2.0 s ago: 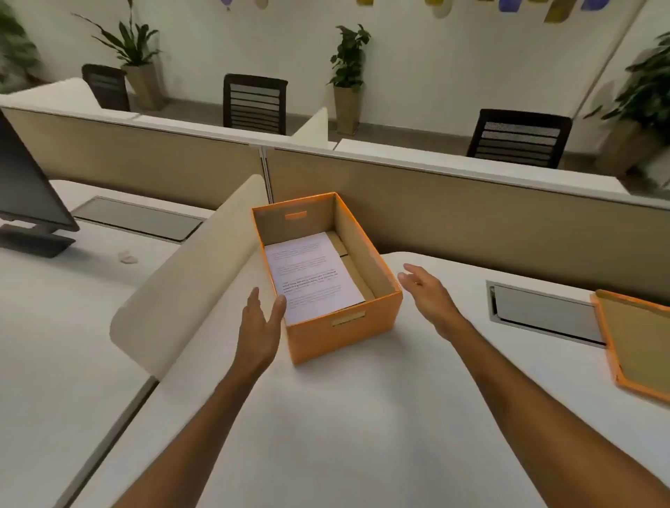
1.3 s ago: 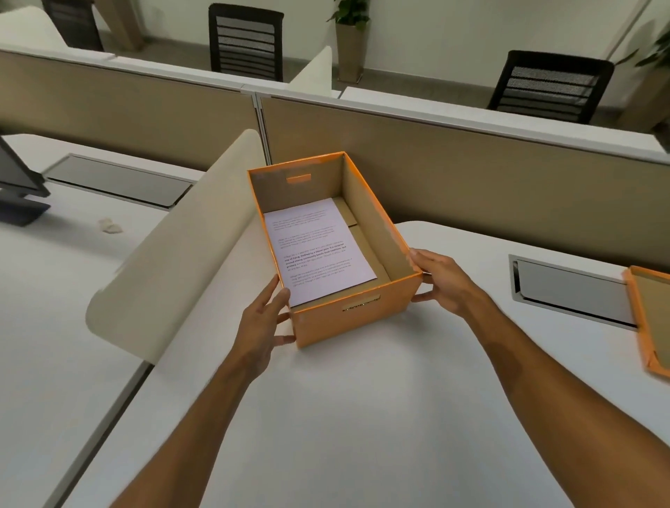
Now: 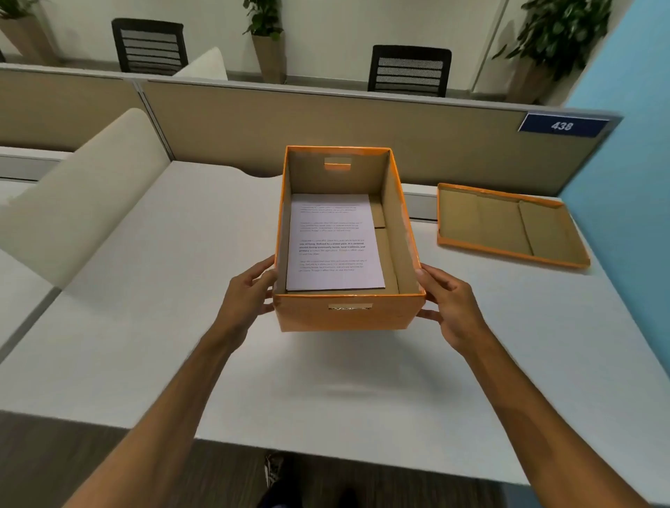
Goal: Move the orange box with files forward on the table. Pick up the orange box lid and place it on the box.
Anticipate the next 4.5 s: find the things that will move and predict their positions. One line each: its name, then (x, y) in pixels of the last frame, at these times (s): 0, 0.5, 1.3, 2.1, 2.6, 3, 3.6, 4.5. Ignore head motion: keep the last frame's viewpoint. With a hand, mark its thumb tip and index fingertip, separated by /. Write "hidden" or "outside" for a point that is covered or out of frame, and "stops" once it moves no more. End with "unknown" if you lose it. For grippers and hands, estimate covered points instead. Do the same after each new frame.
orange cardboard box with papers: (344, 241) (357, 297) (356, 328) (327, 314) stops
orange box lid: (509, 225) (509, 225) (509, 225) (509, 225) (509, 225) (509, 225) (509, 225) (490, 232)
left hand: (280, 262)/(285, 250) (285, 329)/(295, 314) (278, 374)/(281, 352) (369, 403)/(361, 355) (535, 402)/(529, 364) (594, 366)/(583, 333) (529, 260)/(515, 242) (462, 238)/(441, 233)
right hand: (419, 272)/(416, 262) (441, 356)/(435, 337) (434, 403)/(431, 387) (498, 416)/(497, 394) (622, 402)/(611, 383) outside (629, 279)/(624, 273) (584, 258)/(584, 256)

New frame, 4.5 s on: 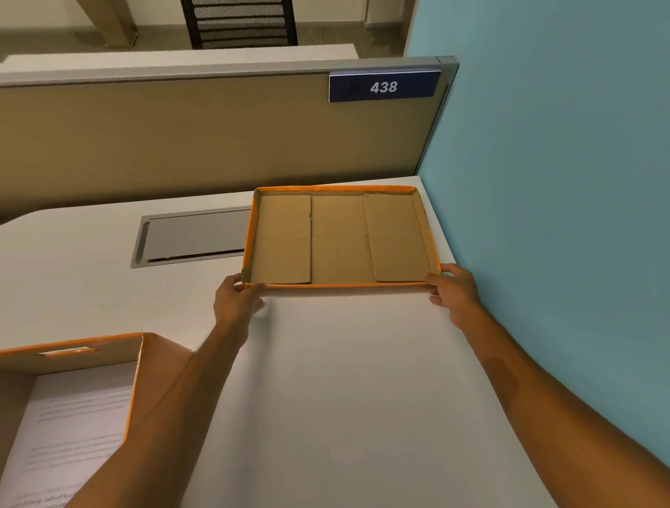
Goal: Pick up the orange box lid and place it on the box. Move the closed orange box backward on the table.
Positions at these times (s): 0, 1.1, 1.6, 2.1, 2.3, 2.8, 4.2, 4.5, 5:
orange box lid: (340, 238) (334, 279) (328, 394) (444, 497) (438, 480) outside outside outside outside
left hand: (265, 286)/(246, 277) (230, 330)/(193, 299) (154, 477)/(102, 425) outside outside outside outside outside outside
right hand: (428, 278)/(431, 270) (389, 380)/(408, 333) (421, 496)/(414, 495) outside outside outside outside outside outside

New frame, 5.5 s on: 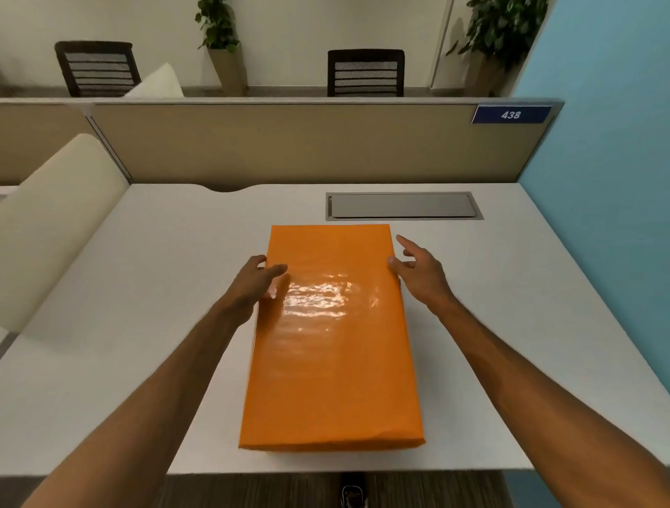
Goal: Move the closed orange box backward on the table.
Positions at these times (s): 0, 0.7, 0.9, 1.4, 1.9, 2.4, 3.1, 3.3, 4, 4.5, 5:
orange cardboard box with papers: (332, 367) (332, 367) (332, 367) (332, 367) (332, 367) (332, 367) (336, 369) (325, 360) (224, 301) (137, 249) (114, 224)
orange box lid: (332, 325) (333, 318) (334, 318) (336, 321) (337, 327) (337, 326) (335, 332) (322, 324) (214, 259) (128, 214) (108, 191)
left hand: (284, 261)/(269, 256) (273, 242)/(278, 250) (274, 239)/(278, 250) (278, 243)/(283, 252) (271, 248)/(264, 252) (270, 305)/(264, 294) (281, 350)/(265, 321) (267, 341)/(251, 314) (153, 279)/(140, 270) (68, 224)/(65, 218) (58, 200)/(59, 194)
right hand: (391, 256)/(402, 236) (385, 238)/(392, 223) (385, 235)/(394, 223) (384, 238)/(391, 229) (387, 247)/(397, 239) (394, 302)/(401, 286) (386, 348)/(405, 318) (373, 343)/(393, 308) (262, 267)/(282, 247) (167, 221)/(194, 209) (139, 201)/(170, 192)

